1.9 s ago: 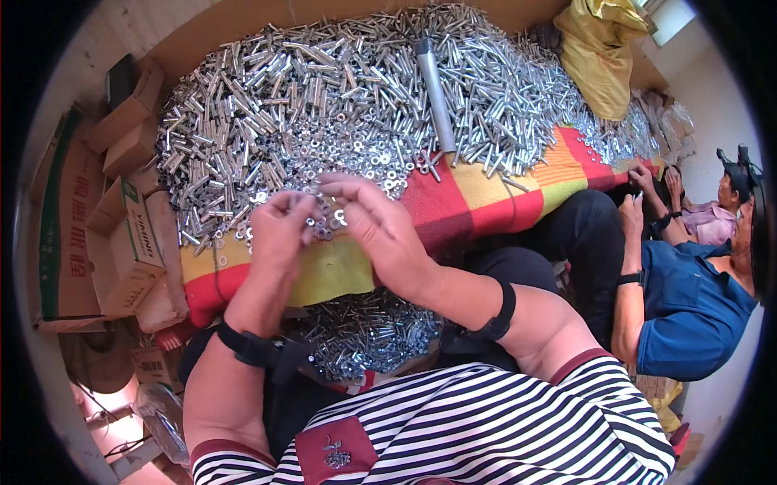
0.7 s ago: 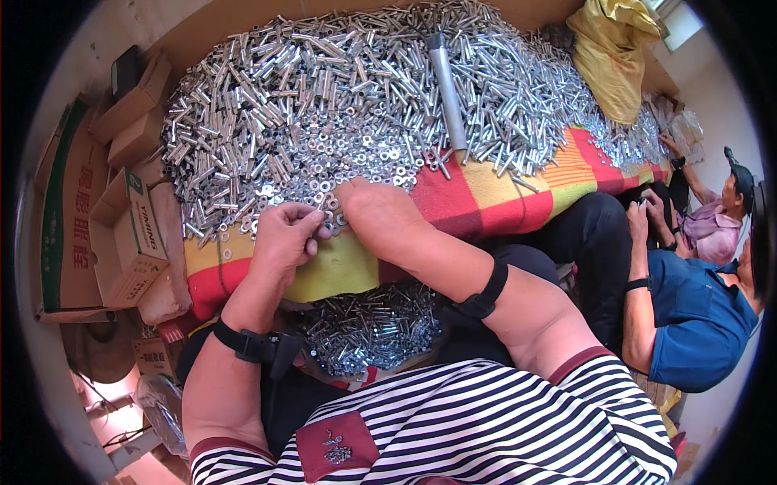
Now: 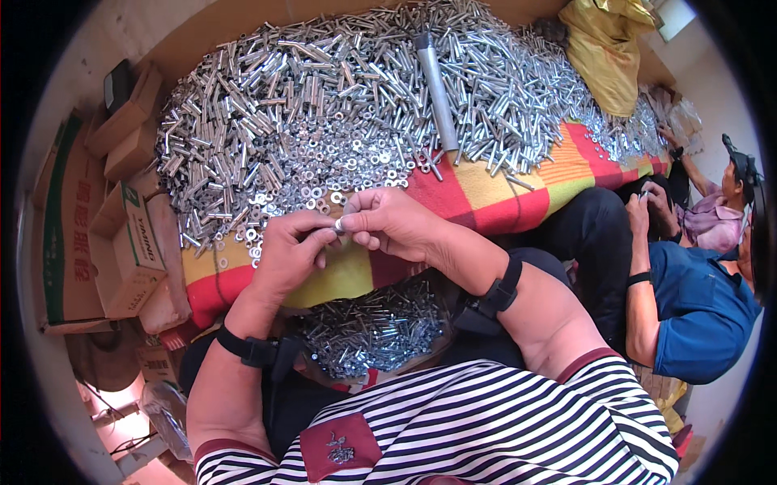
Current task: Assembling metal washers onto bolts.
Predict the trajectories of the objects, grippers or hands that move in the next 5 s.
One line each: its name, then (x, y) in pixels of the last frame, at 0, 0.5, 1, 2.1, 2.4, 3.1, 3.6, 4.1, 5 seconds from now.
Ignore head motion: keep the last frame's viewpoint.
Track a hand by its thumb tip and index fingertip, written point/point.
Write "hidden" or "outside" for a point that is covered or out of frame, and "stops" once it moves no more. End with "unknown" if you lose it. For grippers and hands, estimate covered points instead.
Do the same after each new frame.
sleeved metal bolt: (331, 228) (310, 195) (358, 200) (329, 204) (331, 214) hidden hidden hidden hidden
left hand: (332, 232)/(338, 227) (313, 190)/(315, 193) (354, 197)/(358, 209) (333, 203)/(337, 208) (328, 219)/(334, 219) (295, 224)/(298, 225) (296, 203)/(283, 173) (307, 238)/(294, 200) (298, 227)/(290, 198)
right hand: (344, 217)/(348, 221) (359, 207)/(366, 195) (375, 188)/(366, 185) (387, 160)/(335, 163) (351, 209)/(345, 179) (524, 209)/(514, 223) (431, 234)/(428, 226) (393, 227)/(390, 227) (399, 226)/(399, 239)

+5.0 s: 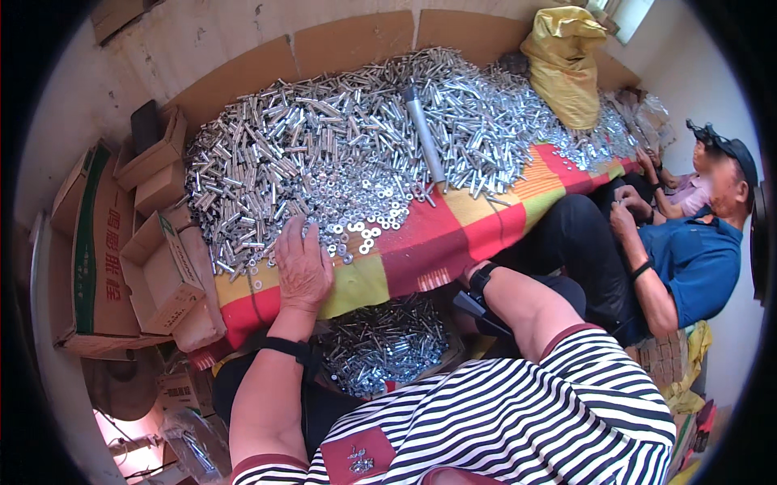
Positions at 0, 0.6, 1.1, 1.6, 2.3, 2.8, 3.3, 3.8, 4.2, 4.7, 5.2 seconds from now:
hand rake with silver tube handle: (424, 132) (424, 132) (424, 132) (424, 132) (418, 113) (401, 76) (408, 145) (424, 95) (430, 114) stops
handful of small washers and nuts: hidden (409, 210) (363, 198) (358, 196) hidden hidden hidden hidden hidden hidden hidden
left hand: (321, 251)/(314, 226) (268, 228)/(257, 211) (223, 232)/(220, 218) (234, 222)/(237, 211) (244, 234)/(231, 222) (259, 231)/(248, 221) (263, 239)/(252, 234) (259, 248)/(242, 232) (256, 259)/(224, 224) (281, 228)/(250, 211) (315, 211)/(310, 197)
right hand: (400, 252)/(402, 264) (400, 179)/(401, 197) (362, 225)/(373, 181) (285, 298)/(258, 262) (420, 157)/(428, 137) (411, 100)/(413, 79) (423, 181)/(429, 149) (434, 120)/(438, 98) (429, 197)/(438, 170) (402, 177)/(432, 144) (393, 176)/(395, 151)

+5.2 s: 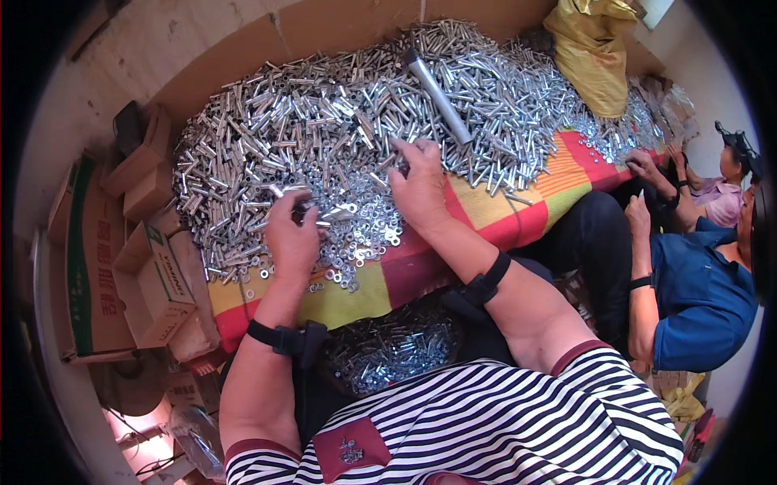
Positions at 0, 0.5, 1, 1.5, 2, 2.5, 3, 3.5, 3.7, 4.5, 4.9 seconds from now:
bunch of bolts with metal sleeves: hidden (314, 208) (309, 223) (316, 227) (317, 240) (301, 199) (330, 250) (293, 238) (290, 209) (312, 243) (291, 232)
metal bolt: hidden hidden (366, 187) (345, 207) hidden hidden hidden hidden hidden hidden hidden
metal bolt: hidden hidden hidden hidden hidden (345, 185) (347, 247) hidden hidden hidden hidden
left hand: (311, 211)/(304, 196) (313, 206)/(317, 202) (303, 216)/(317, 214) (311, 220)/(322, 222) (316, 224)/(322, 224) (307, 201)/(297, 194) (321, 231)/(323, 236) (297, 221)/(302, 217) (303, 210)/(296, 204) (305, 217)/(312, 233) (285, 208)/(290, 206)
right hand: (397, 170)/(400, 141) (352, 179)/(352, 142) (374, 190)/(372, 194) (354, 216)/(355, 203) (351, 221)/(336, 199) (353, 197)/(359, 191) (365, 248)/(360, 237) (356, 219)/(348, 211) (345, 220)/(342, 217) (341, 265)/(328, 248) (342, 219)/(337, 208)

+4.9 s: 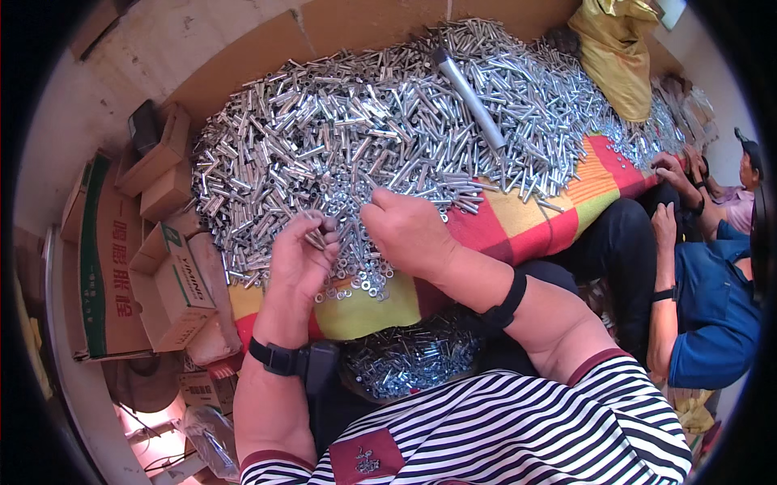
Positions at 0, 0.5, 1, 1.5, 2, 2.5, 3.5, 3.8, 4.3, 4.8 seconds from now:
bunch of bolts with metal sleeves: (317, 236) (307, 213) (334, 248) (326, 237) (328, 239) (349, 261) (325, 239) (333, 245) (337, 263) (338, 248)
metal bolt: hidden (380, 207) (352, 238) hidden hidden hidden hidden hidden hidden hidden
metal bolt: hidden hidden hidden hidden hidden hidden (375, 223) (364, 249) hidden hidden
left hand: (311, 211)/(316, 210) (329, 207)/(323, 216) (328, 222)/(333, 235) (333, 242)/(328, 235) (347, 237)/(345, 233) (343, 235)/(346, 247) (333, 230)/(331, 234) (332, 224)/(339, 228) (343, 239)/(350, 241) (355, 253)/(337, 254)
right hand: (371, 225)/(366, 213) (382, 220)/(384, 210) (362, 250)/(374, 244) (353, 232)/(369, 227) (386, 191)/(383, 192) (356, 276)/(355, 283) (375, 231)/(382, 220) (379, 265)/(369, 247) (422, 208)/(423, 197) (408, 216)/(408, 209)

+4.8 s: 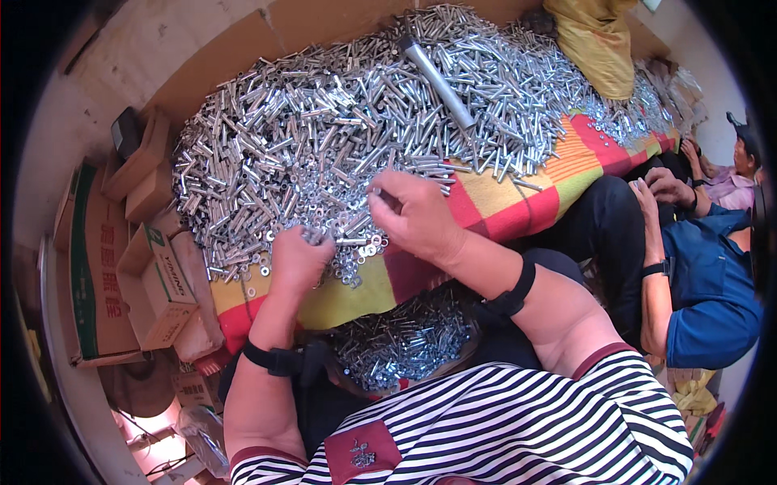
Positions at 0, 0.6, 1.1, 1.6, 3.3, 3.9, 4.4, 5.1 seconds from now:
bunch of bolts with metal sleeves: (316, 238) (334, 251) (347, 218) (338, 221) (341, 243) (338, 246) (336, 248) (346, 239)
left hand: (332, 242)/(315, 245) (336, 226)/(344, 233) (357, 227)/(344, 215) (336, 202)/(335, 210) (343, 216)/(348, 222) (328, 209)/(330, 202) (338, 216)/(347, 224) (350, 244)/(346, 230)
right hand: (378, 201)/(378, 194) (370, 231)/(364, 202) (397, 179)/(400, 174) (390, 216)/(388, 200) (365, 229)/(360, 210) (374, 166)/(379, 167) (360, 250)/(353, 217) (434, 172)/(438, 170)

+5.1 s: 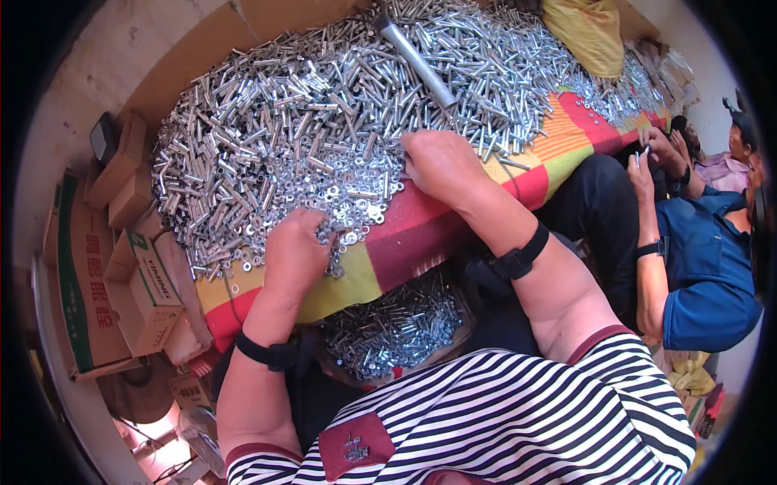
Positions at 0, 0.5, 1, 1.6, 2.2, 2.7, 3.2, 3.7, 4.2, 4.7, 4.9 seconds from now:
bunch of bolts with metal sleeves: (325, 230) (320, 232) (317, 239) (336, 217) (354, 196) (348, 195) (343, 195) (338, 194) (346, 197) (356, 200) (357, 201)
metal bolt: hidden (350, 183) (337, 219) hidden hidden hidden hidden hidden hidden hidden hidden
left hand: (330, 235)/(324, 221) (334, 214)/(332, 212) (320, 204)/(323, 211) (355, 202)/(352, 188) (348, 172)/(349, 177) (409, 136)/(417, 133) (334, 180)/(342, 183) (338, 168)/(338, 174) (383, 189)/(364, 183) (372, 175)/(373, 174) (376, 180)/(376, 179)
right hand: (413, 155)/(417, 153) (365, 166)/(360, 172) (334, 227)/(334, 241) (418, 176)/(415, 174) (393, 201)/(388, 185) (350, 242)/(349, 151) (330, 232)/(346, 179) (452, 141)/(456, 135) (428, 172)/(427, 174) (420, 134)/(411, 139) (411, 130)/(403, 137)

